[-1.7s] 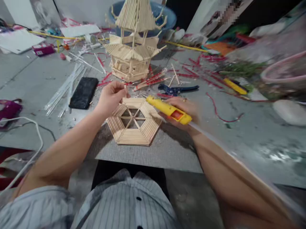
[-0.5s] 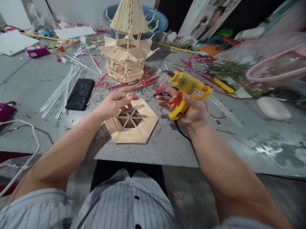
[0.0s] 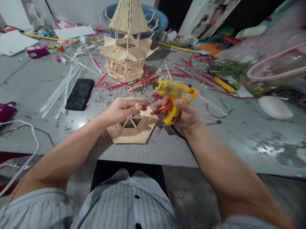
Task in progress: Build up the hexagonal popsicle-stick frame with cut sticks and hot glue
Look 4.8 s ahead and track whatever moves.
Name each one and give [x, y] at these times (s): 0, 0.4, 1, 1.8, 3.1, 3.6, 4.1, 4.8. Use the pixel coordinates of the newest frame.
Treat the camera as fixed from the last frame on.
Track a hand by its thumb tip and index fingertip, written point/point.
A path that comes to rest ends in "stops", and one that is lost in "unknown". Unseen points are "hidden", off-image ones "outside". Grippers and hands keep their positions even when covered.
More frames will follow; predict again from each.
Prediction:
yellow hot glue gun: [176, 93] [187, 82] [179, 88] [162, 111] [160, 116] stops
short cut wooden stick: [141, 106] hidden hidden [126, 93] [129, 96] stops
clear and red plastic wrapper: [146, 102] [95, 82] [92, 86] stops
left hand: [146, 107]/[150, 107] [83, 66]/[83, 66] [127, 86]/[125, 94] [126, 89]/[124, 95] [128, 92]/[127, 95] stops
right hand: [175, 102]/[164, 105] [191, 83]/[174, 90] [170, 98]/[167, 98] [154, 117]/[155, 110] [152, 120]/[155, 116] stops

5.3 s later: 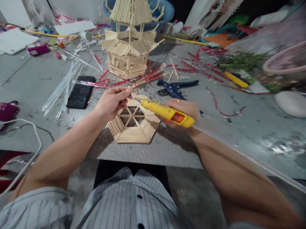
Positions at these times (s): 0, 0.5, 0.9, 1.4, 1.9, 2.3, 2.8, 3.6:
yellow hot glue gun: [167, 113] [168, 113] [168, 113] [179, 98] [175, 100] stops
short cut wooden stick: [132, 93] [132, 93] [132, 93] [137, 97] stops
left hand: [133, 90]/[130, 94] [132, 88]/[130, 93] [133, 89]/[130, 94] [134, 100]/[135, 102] stops
right hand: [156, 117]/[161, 113] [156, 116]/[161, 113] [155, 116]/[161, 113] [161, 108]/[166, 111] [157, 111]/[162, 111] stops

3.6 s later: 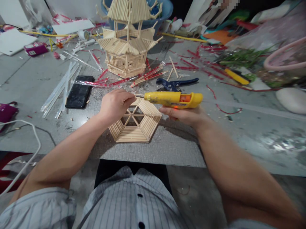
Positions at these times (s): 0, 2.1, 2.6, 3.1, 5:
yellow hot glue gun: [173, 99] hidden [243, 73] [230, 70] [224, 71]
short cut wooden stick: [138, 95] [139, 109] [139, 118] [138, 123] [136, 125]
left hand: [133, 98]/[133, 101] [136, 113]/[135, 115] [137, 120]/[136, 121] [136, 123]/[136, 123] [132, 124]/[136, 128]

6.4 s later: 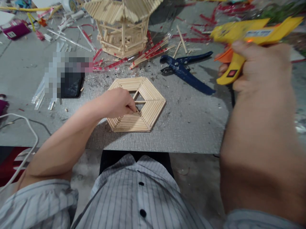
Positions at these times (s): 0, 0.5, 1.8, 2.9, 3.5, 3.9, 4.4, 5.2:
yellow hot glue gun: [248, 35] [247, 35] [246, 36] [244, 36] stops
left hand: [131, 111]/[135, 114] [132, 111]/[136, 114] [132, 112]/[135, 115] [130, 113]/[131, 116] stops
right hand: [230, 48]/[235, 41] [230, 48]/[236, 41] [229, 51]/[233, 45] [226, 51]/[232, 45] stops

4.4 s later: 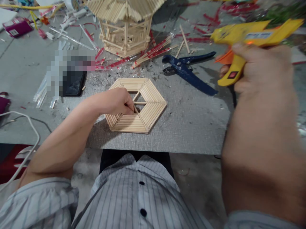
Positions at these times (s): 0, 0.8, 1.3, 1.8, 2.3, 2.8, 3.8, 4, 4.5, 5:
yellow hot glue gun: [248, 37] [247, 37] [247, 37] [246, 38] [243, 39] [238, 41] [233, 42] [234, 41] [230, 43] [228, 43]
left hand: [131, 113]/[132, 115] [130, 113]/[131, 117] [130, 113]/[131, 116] [130, 113]/[131, 116] [131, 114]/[133, 117] [101, 79]/[101, 81] [102, 63]/[104, 62] [103, 64]/[100, 63] [109, 61]/[102, 60] [106, 63]/[104, 63]
right hand: [229, 50]/[236, 44] [229, 52]/[235, 46] [230, 50]/[236, 46] [227, 51]/[232, 48] [224, 55]/[231, 47] [219, 54]/[226, 47] [215, 54]/[218, 51] [215, 53]/[218, 50] [212, 54]/[217, 52] [210, 55]/[215, 53]

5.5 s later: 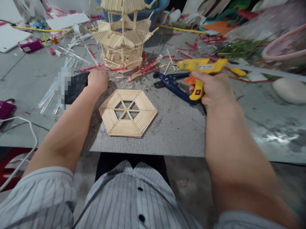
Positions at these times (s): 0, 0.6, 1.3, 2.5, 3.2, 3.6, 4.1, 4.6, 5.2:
short cut wooden stick: hidden [110, 80] [127, 102] [128, 101] [137, 110] [137, 112] [136, 112] [137, 113] [129, 108]
left hand: [105, 79]/[106, 80] [105, 84]/[108, 85] [125, 101]/[124, 103] [126, 97]/[124, 102] [136, 112]/[131, 117] [136, 113]/[131, 118] [135, 113]/[131, 118] [137, 113]/[133, 118] [127, 109]/[125, 112]

